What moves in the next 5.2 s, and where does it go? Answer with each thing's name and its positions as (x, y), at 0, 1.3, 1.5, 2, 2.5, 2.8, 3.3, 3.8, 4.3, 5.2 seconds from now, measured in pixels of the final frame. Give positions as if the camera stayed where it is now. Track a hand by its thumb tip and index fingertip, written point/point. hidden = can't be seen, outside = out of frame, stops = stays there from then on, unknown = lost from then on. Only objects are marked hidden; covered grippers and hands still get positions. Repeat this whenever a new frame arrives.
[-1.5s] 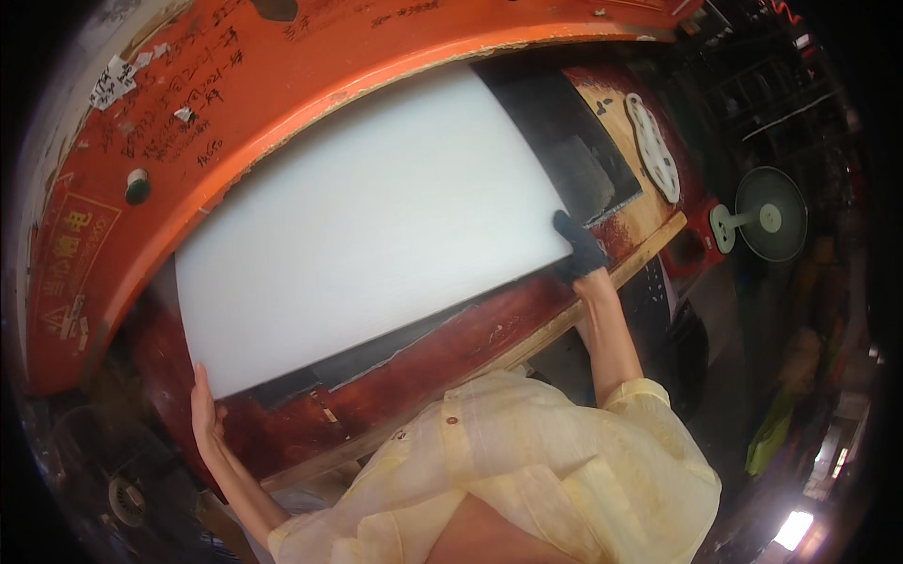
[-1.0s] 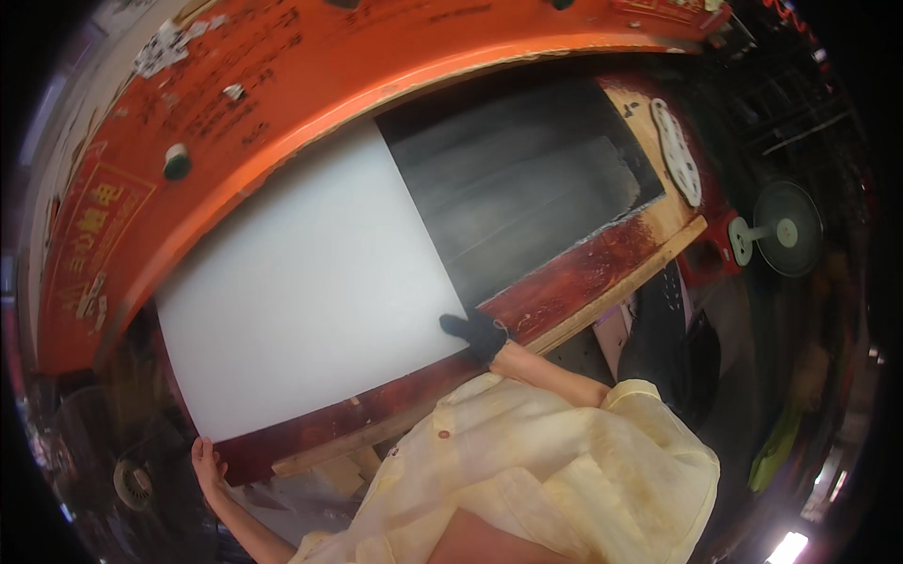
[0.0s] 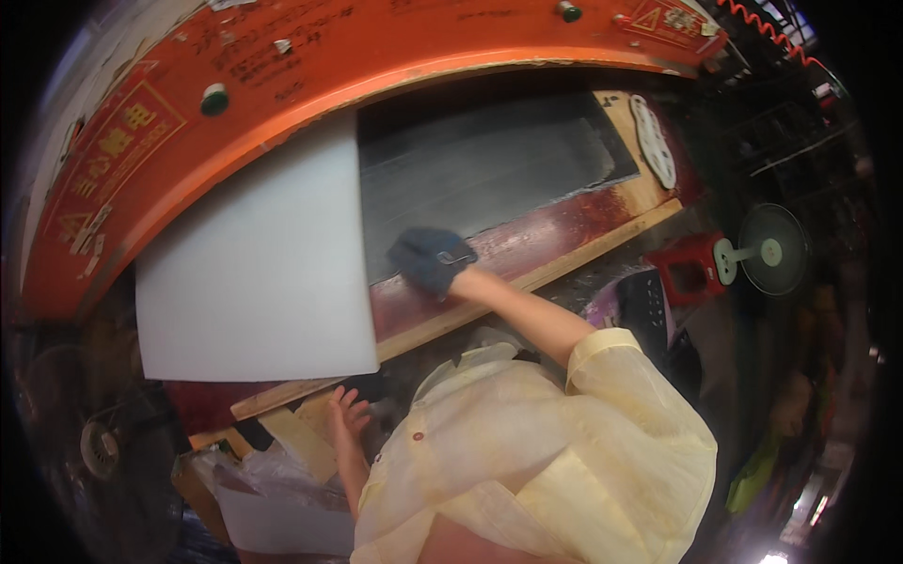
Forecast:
long tan paper-backed strip: (303, 437) (303, 437) (303, 437) (303, 437) (303, 437) (303, 437) (303, 437) (303, 437) (303, 437) (367, 376)
left hand: (330, 400)/(351, 393) (455, 243)/(441, 210) (454, 242)/(440, 209) (456, 243)/(439, 212) (455, 240)/(436, 212) (465, 230)/(447, 200) (477, 306)/(465, 294) (466, 437)/(461, 433) (332, 450)/(334, 448) (453, 415)/(439, 416)
right hand: (390, 255)/(396, 254) (608, 150)/(603, 144) (607, 152)/(604, 143) (617, 134)/(620, 126) (615, 115)/(614, 113) (596, 132)/(590, 127) (525, 203)/(520, 184) (524, 180)/(524, 165) (526, 172)/(526, 156) (399, 355)/(366, 334)

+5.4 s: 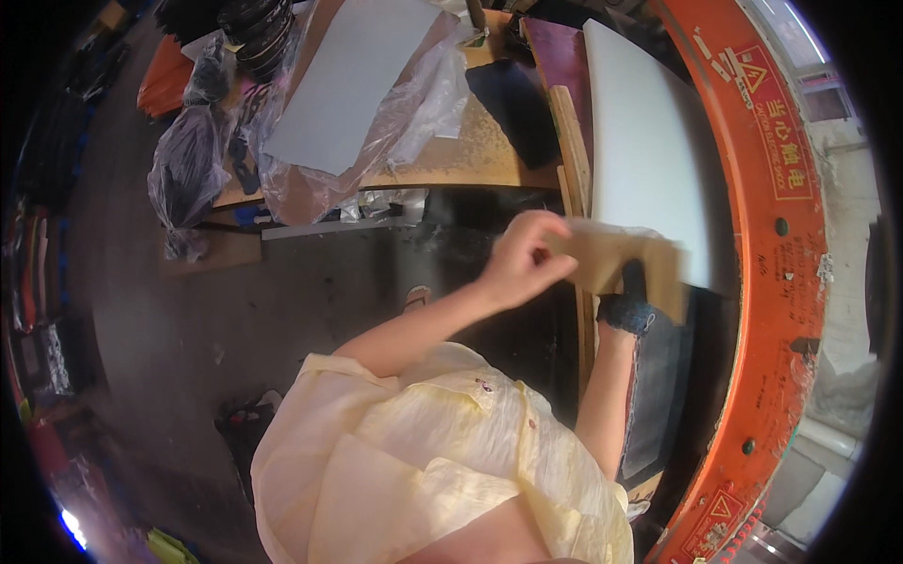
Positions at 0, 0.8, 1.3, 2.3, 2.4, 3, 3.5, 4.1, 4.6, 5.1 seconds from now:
long tan paper-backed strip: (607, 258) (526, 269) (456, 180) (472, 110) stops
wide black rubber scrap: hidden hidden hidden hidden hidden (450, 203) (462, 203) (474, 207) (471, 194) (468, 183)
clear plastic bag of sheets: hidden hidden hidden hidden hidden (414, 200) (414, 200) (414, 200) (414, 200) (403, 184)
left hand: (569, 265)/(561, 233) (484, 254)/(480, 254) (424, 196)/(430, 199) (424, 157)/(424, 144) (412, 191)/(413, 179) (408, 178)/(412, 170) (409, 174)/(412, 165) (431, 206)/(432, 201) (429, 194)/(426, 174) (402, 170)/(399, 156)
right hand: (627, 264)/(636, 243) (633, 248)/(636, 244) (629, 249)/(620, 248) (513, 342)/(510, 337) (495, 325)/(495, 320) (474, 260)/(474, 264) (535, 180)/(532, 174) (533, 229)/(528, 223) (527, 212)/(524, 202) (528, 222)/(521, 211)

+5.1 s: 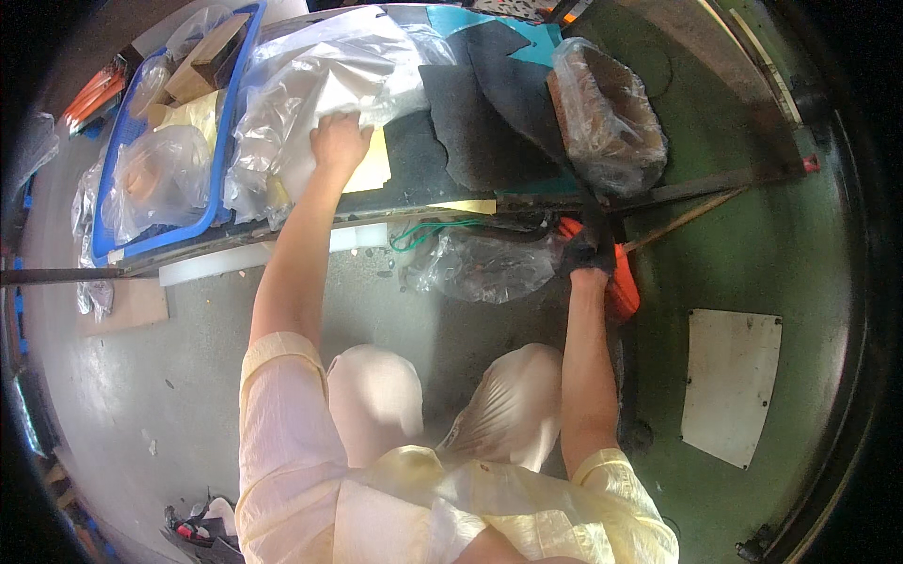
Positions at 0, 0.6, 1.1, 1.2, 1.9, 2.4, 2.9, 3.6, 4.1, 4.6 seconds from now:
wide black rubber scrap: (508, 134) (487, 113) (487, 113) (487, 113) (487, 113) (487, 113) (487, 113) hidden hidden hidden
small black rubber scrap: (416, 162) (415, 149) (545, 218) (549, 223) hidden hidden hidden hidden hidden hidden
long black rubber sheet: hidden hidden (439, 158) (439, 158) (363, 209) (525, 194) (468, 262) (655, 115) hidden hidden
clear plastic bag of sheets: (325, 106) (319, 81) (317, 80) (323, 77) (327, 94) (330, 104) (293, 158) hidden hidden hidden
left hand: (360, 140)/(354, 116) (336, 114)/(338, 106) (282, 112)/(284, 107) (285, 113)/(293, 104) (287, 109)/(299, 96) (298, 108)/(299, 100) (458, 233)/(476, 209) (562, 45)/(559, 120) unknown
right hand: (605, 224)/(589, 206) (426, 196)/(419, 178) (545, 175)/(558, 173) (531, 170)/(540, 166) (397, 160)/(404, 159) (562, 159)/(554, 156) (512, 252)/(512, 251) (796, 264)/(742, 230) unknown

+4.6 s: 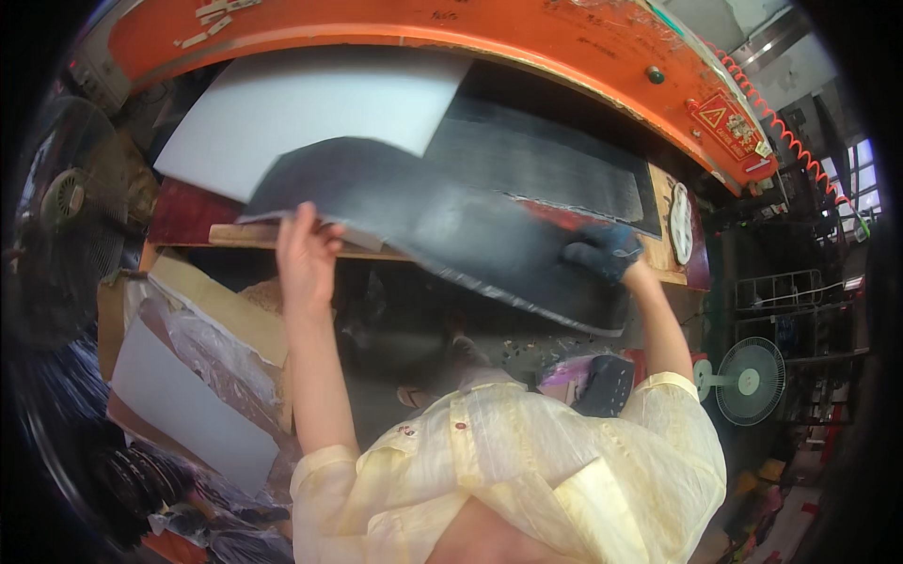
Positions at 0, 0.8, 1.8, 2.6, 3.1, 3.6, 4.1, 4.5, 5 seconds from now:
long black rubber sheet: (444, 233) (531, 141) (547, 142) (529, 166) (511, 147) (516, 156) (524, 149) stops
left hand: (306, 205)/(311, 199) (472, 141)/(484, 147) (502, 208)/(506, 178) (486, 221)/(497, 198) (489, 220)/(498, 198) (491, 220)/(501, 197) (494, 220)/(504, 199) (493, 219)/(503, 198) (505, 187)/(506, 159)
right hand: (569, 253)/(577, 242) (626, 166)/(638, 165) (565, 141)/(571, 134) (650, 187)/(655, 199) (616, 156)/(619, 161) (625, 166)/(628, 164) (630, 179)/(631, 178) (624, 169)/(626, 168) (617, 165)/(622, 169)

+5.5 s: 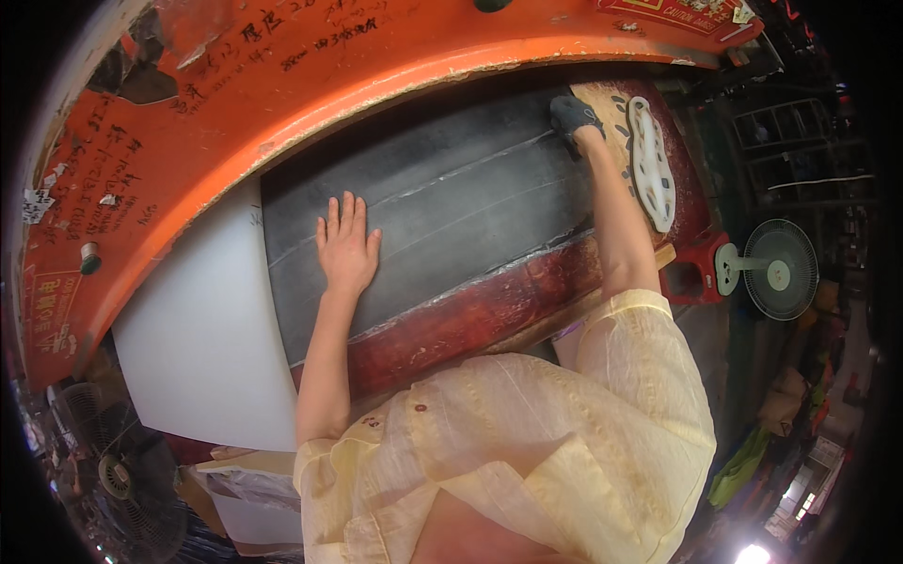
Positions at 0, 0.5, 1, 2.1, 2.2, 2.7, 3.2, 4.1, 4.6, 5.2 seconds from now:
large white plastic board: (198, 321) (198, 321) (198, 321) (198, 321) (198, 321) (198, 321) (198, 321) (198, 321) (206, 324) (219, 314)
left hand: (374, 232)/(357, 200) (398, 233)/(382, 196) (400, 230)/(385, 198) (399, 228)/(380, 200) (399, 228)/(380, 201) (394, 222)/(379, 198) (384, 216)/(379, 193) (230, 427)/(225, 417) (209, 435)/(214, 423) (203, 419)/(224, 402)
right hand: (546, 106)/(545, 108) (529, 103)/(545, 103) (532, 104)/(543, 100) (535, 103)/(550, 85) (533, 101)/(552, 83) (503, 133)/(515, 101) (543, 196)/(552, 173) (362, 330)/(358, 333) (288, 392)/(294, 381) (305, 330)/(310, 325)

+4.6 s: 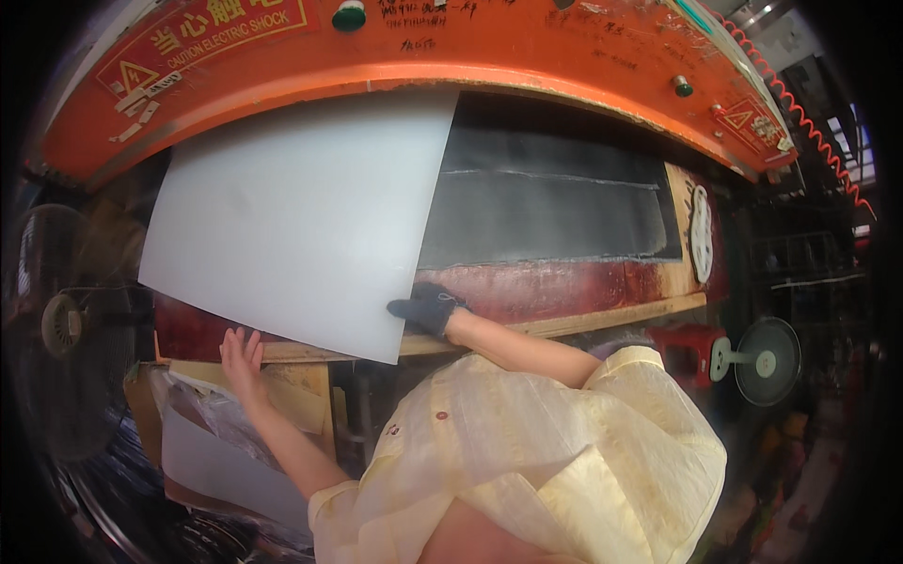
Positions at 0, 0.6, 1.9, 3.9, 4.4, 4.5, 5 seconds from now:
large white plastic board: (296, 211) (329, 203) (474, 183) (525, 202) (530, 201) (530, 200) (515, 210)
left hand: (226, 333)/(231, 328) (241, 306)/(272, 301) (374, 236)/(373, 238) (512, 250)/(505, 263) (508, 254)/(500, 262) (507, 252)/(500, 261) (488, 304)/(482, 312)
right hand: (386, 304)/(385, 301) (452, 242)/(445, 247) (605, 174)/(594, 181) (665, 216)/(663, 218) (660, 222)/(661, 221) stops

